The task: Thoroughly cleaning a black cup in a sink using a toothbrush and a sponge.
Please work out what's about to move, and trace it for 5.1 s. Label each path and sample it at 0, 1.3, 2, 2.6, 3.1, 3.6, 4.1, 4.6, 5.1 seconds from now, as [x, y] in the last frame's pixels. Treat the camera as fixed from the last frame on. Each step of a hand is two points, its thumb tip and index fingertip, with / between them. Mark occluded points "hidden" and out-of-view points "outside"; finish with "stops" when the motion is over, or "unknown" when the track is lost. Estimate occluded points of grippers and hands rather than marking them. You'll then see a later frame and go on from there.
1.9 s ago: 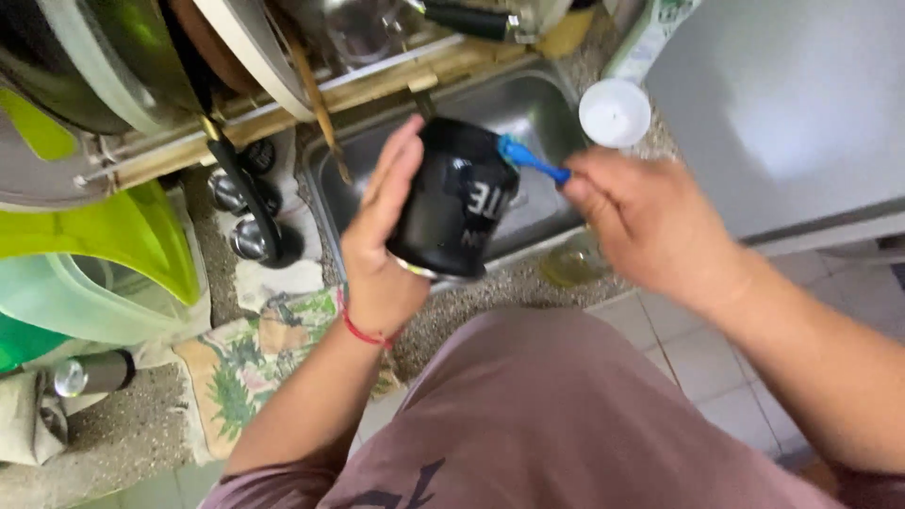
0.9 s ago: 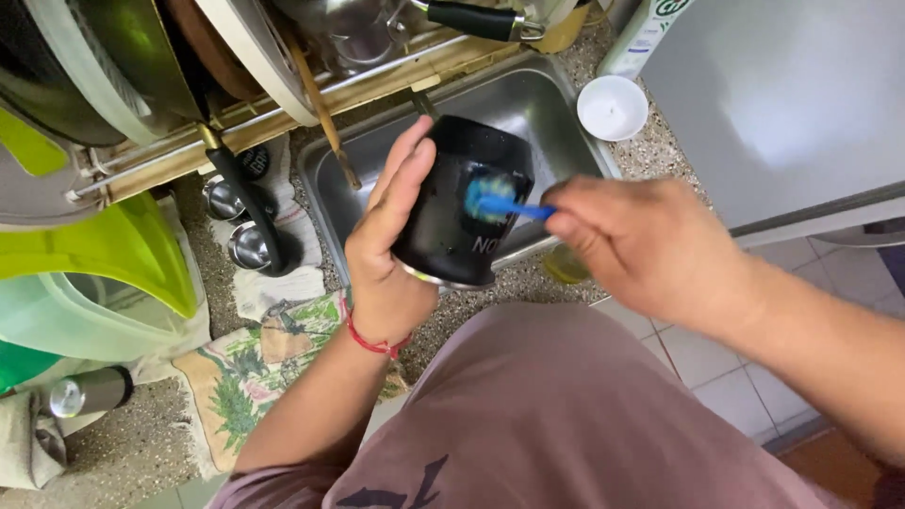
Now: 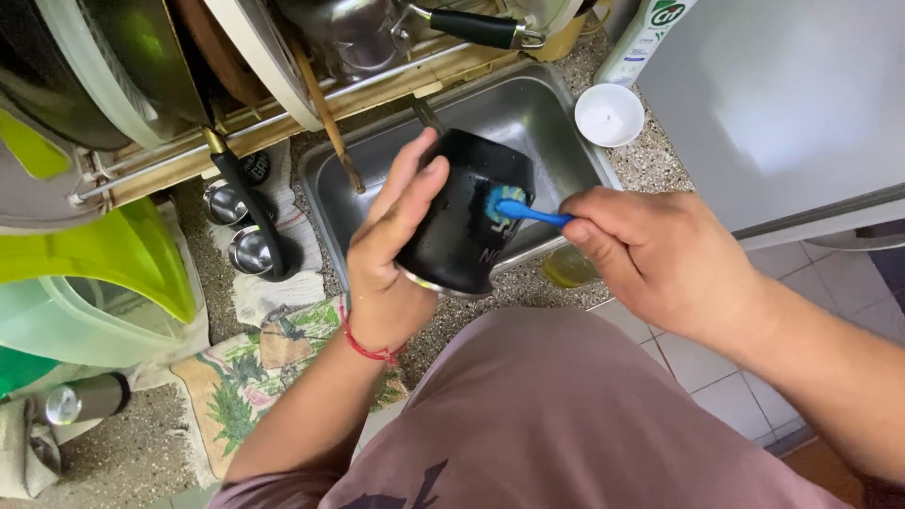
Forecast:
black cup with white lettering: [465, 213] [454, 212] [457, 212] [456, 212] [445, 212] [461, 230] [433, 263] [429, 253] [429, 257]
blue and yellow toothbrush: [557, 219] [538, 230] [532, 228] [527, 236] [629, 188] [533, 233] [552, 241] [542, 235] [533, 238]
left hand: [451, 220]/[442, 170] [437, 212]/[431, 161] [446, 217]/[435, 164] [444, 217]/[432, 164] [429, 221]/[410, 156] [456, 291]/[405, 181] [433, 314]/[423, 184] [433, 301]/[422, 172] [400, 296]/[449, 177]
right hand: [572, 228]/[572, 233] [548, 240]/[545, 244] [544, 239]/[553, 251] [542, 245]/[557, 266] [642, 213]/[616, 220] [502, 265]/[538, 223] [565, 244]/[577, 251] [557, 237]/[602, 249] [549, 239]/[568, 251]

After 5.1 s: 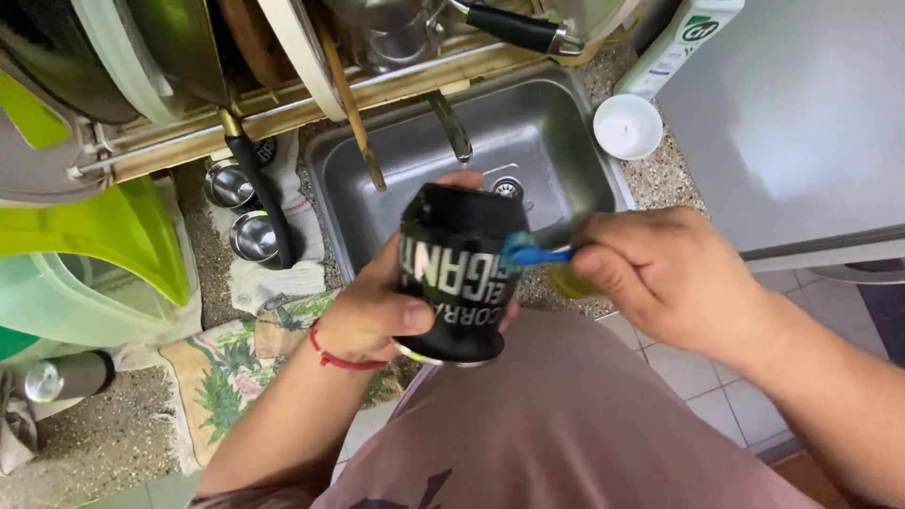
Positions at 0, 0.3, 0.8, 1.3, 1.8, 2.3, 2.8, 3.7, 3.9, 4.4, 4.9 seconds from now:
black cup with white lettering: [460, 271] [466, 259] [471, 247] [483, 244] [484, 245] [502, 255] [505, 254] [522, 297] [512, 273] [507, 268] [511, 199]
blue and yellow toothbrush: [563, 256] [564, 257] [558, 270] [558, 297] [589, 252] [565, 293] [564, 278] [584, 303] [595, 257] [596, 276] [861, 304]
left hand: [431, 314]/[483, 186] [466, 315]/[468, 167] [490, 305]/[460, 162] [496, 317]/[470, 164] [540, 321]/[439, 180] [543, 321]/[475, 190] [542, 315]/[484, 184] [513, 343]/[536, 216] [495, 331]/[534, 217] [451, 287]/[548, 205] [517, 203]/[512, 190]
right hand: [582, 260]/[596, 271] [583, 260]/[600, 275] [574, 269]/[600, 281] [568, 296]/[604, 337] [600, 249]/[615, 307] [574, 294]/[596, 316] [572, 281]/[607, 295] [600, 310]/[625, 313] [592, 284]/[615, 307] [605, 295]/[621, 303] [872, 300]/[845, 302]

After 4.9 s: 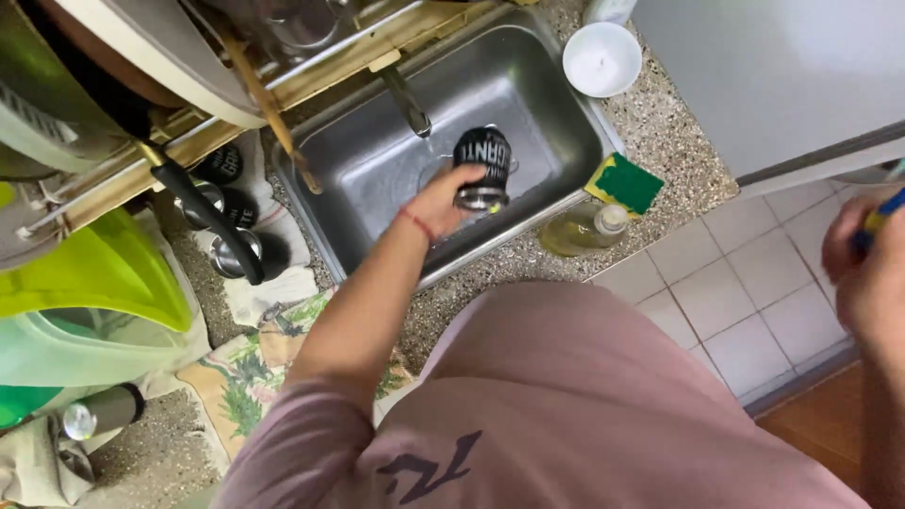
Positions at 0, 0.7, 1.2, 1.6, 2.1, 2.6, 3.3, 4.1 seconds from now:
black cup with white lettering: [481, 167] [436, 164] [409, 191] [405, 223] [410, 231] [412, 228] [414, 227] [426, 233]
blue and yellow toothbrush: [880, 215] [813, 238] [695, 158] [667, 141] [674, 144] stops
white Cif bottle with green cap: [611, 9] [611, 9] [611, 9] [611, 9] outside outside [760, 193] [803, 44]
left hand: [485, 171]/[484, 155] [442, 157]/[439, 161] [436, 213]/[392, 170] [437, 235]/[378, 208] [439, 239]/[385, 221] [442, 232]/[384, 206] [438, 242]/[382, 213] [446, 245]/[409, 215]
right hand: [895, 207]/[864, 214] [816, 239]/[786, 286] [691, 171]/[687, 161] [659, 155]/[660, 139] outside [762, 134]/[753, 87] [728, 231]/[718, 201] [733, 84]/[756, 58]

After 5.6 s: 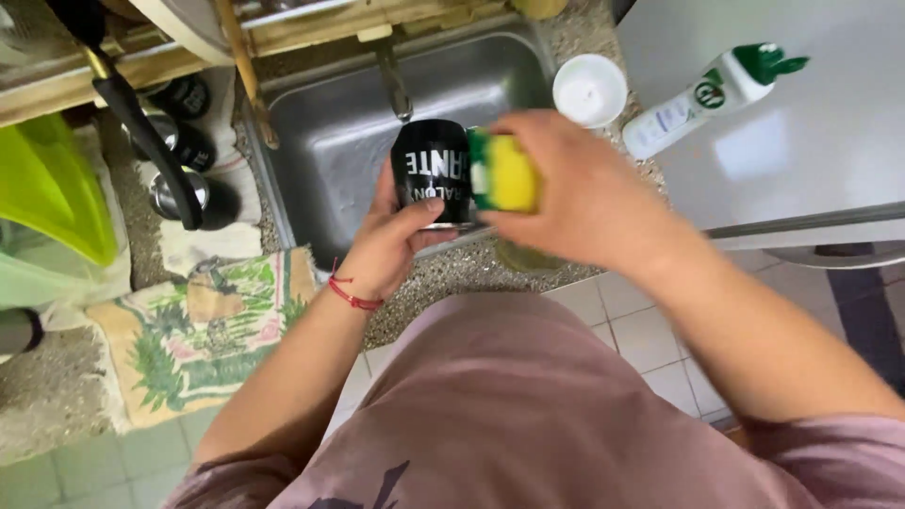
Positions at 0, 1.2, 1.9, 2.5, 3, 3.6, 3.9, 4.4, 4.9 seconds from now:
black cup with white lettering: [431, 173] [398, 178] [416, 166] [414, 153] [389, 167] [399, 147] [418, 129] [465, 119] [509, 147]
yellow and green sponge: [503, 173] [433, 144] [442, 138] [445, 96] [410, 105] [402, 188] [433, 134] [503, 126] [617, 52]
left hand: [442, 208]/[412, 140] [412, 234]/[397, 188] [428, 221]/[435, 225] [421, 215]/[379, 136] [360, 182]/[340, 86] [384, 191]/[349, 99] [423, 180]/[423, 156] [472, 164]/[482, 166] [499, 173]/[476, 124]
right hand: [497, 217]/[500, 125] [426, 169]/[422, 152] [441, 138]/[449, 128] [451, 154]/[466, 138] [413, 144]/[429, 138] [441, 165]/[457, 171] [429, 159]/[443, 148] [507, 150]/[517, 150] [615, 70]/[621, 59]

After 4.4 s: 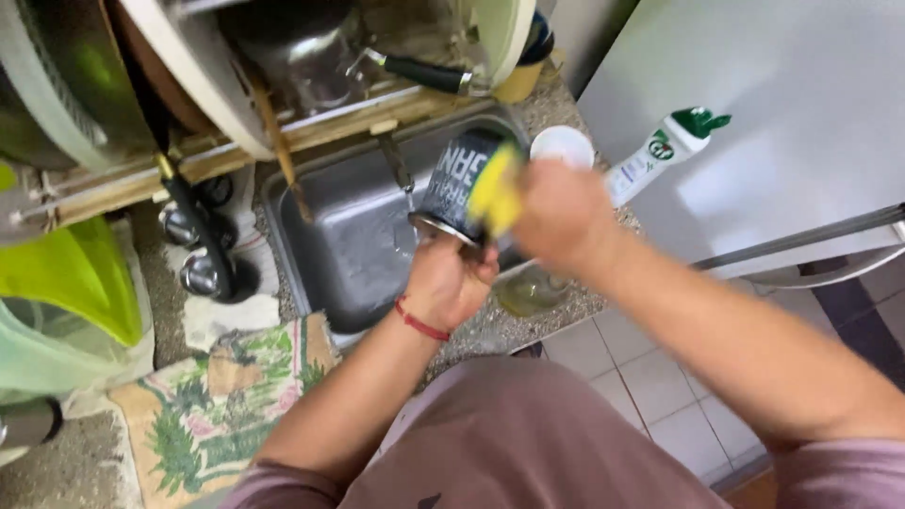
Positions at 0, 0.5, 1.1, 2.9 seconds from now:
black cup with white lettering: [464, 187] [503, 206] [405, 267] [414, 263]
yellow and green sponge: [496, 189] [578, 127] [593, 262] [614, 256]
left hand: [473, 223]/[482, 224] [498, 227]/[474, 190] [414, 284]/[378, 259] [400, 277]/[396, 229]
right hand: [503, 207]/[511, 207] [580, 139]/[584, 131] [629, 243]/[611, 234] unknown

